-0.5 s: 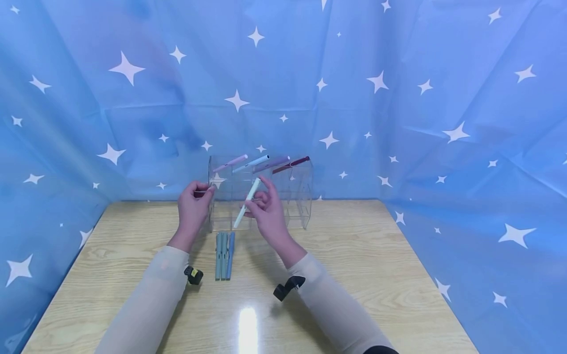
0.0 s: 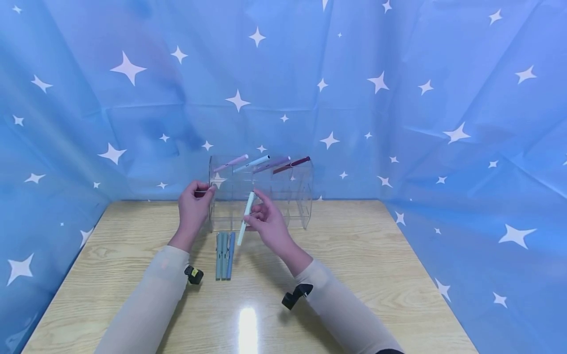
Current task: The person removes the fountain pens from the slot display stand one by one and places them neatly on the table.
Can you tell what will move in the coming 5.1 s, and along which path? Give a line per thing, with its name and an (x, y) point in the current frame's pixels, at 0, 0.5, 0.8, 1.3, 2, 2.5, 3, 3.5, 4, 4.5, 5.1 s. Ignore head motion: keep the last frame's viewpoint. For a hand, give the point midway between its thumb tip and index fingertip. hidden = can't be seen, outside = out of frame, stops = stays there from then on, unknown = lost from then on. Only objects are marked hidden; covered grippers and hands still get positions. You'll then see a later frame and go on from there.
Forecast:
pale mint green fountain pen: (245, 218) (243, 232) (242, 238) (241, 246) (238, 253) stops
right hand: (255, 202) (251, 216) (249, 221) (248, 231) (246, 238) (244, 240) stops

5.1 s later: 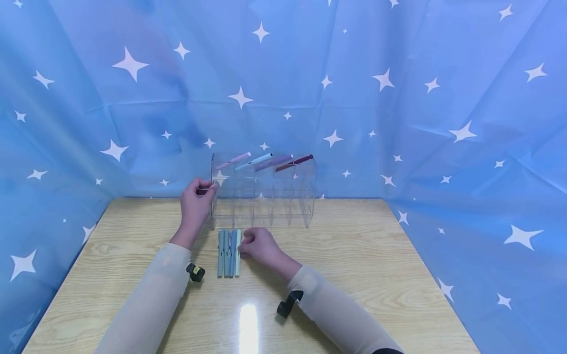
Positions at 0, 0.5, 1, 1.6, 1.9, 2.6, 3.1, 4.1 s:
dark red fountain pen: (294, 163) (294, 163) (294, 163) (294, 163) (294, 163) (294, 163) (294, 163) (313, 156)
right hand: (247, 241) (251, 235) (282, 202) (314, 169) (313, 161) (307, 156) (306, 154) (330, 149)

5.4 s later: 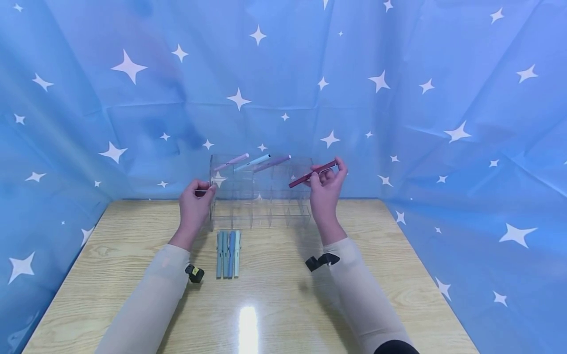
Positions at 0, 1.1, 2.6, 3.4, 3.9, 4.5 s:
dark red fountain pen: (313, 174) (287, 204) (256, 244) (245, 253) stops
right hand: (331, 165) (300, 191) (265, 232) (252, 239) stops

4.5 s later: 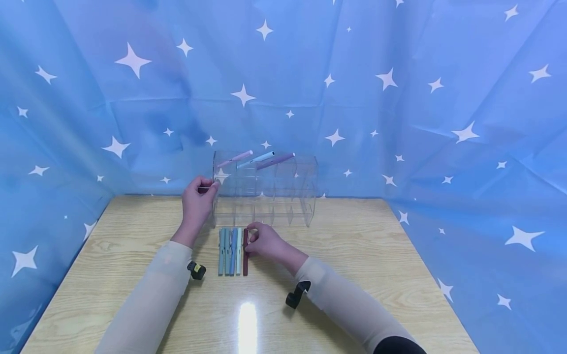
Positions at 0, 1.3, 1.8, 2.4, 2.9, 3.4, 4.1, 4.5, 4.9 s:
purple fountain pen: (276, 161) (276, 161) (276, 161) (276, 161) (276, 161) (275, 161) (283, 155) (293, 152) (296, 161)
right hand: (253, 239) (260, 227) (289, 180) (290, 157) (282, 158) (278, 158) (288, 153) (298, 149) (301, 157)

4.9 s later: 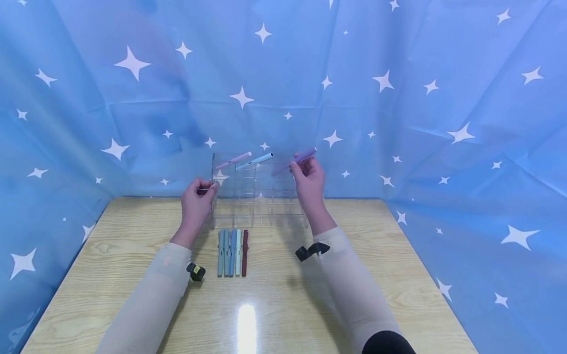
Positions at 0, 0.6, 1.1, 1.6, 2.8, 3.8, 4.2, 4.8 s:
purple fountain pen: (294, 162) (297, 181) (289, 195) (282, 211) (260, 244) (255, 251) stops
right hand: (300, 158) (305, 170) (301, 184) (294, 199) (269, 231) (259, 238) stops

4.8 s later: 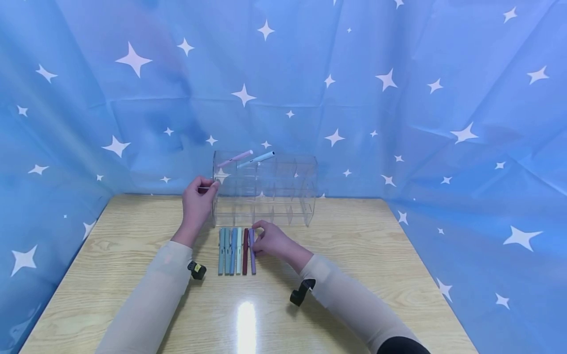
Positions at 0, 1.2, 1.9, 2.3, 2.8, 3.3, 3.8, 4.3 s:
right hand: (258, 239) (262, 238) (271, 216) (278, 191) (282, 164) (270, 157) (261, 157) (259, 156)

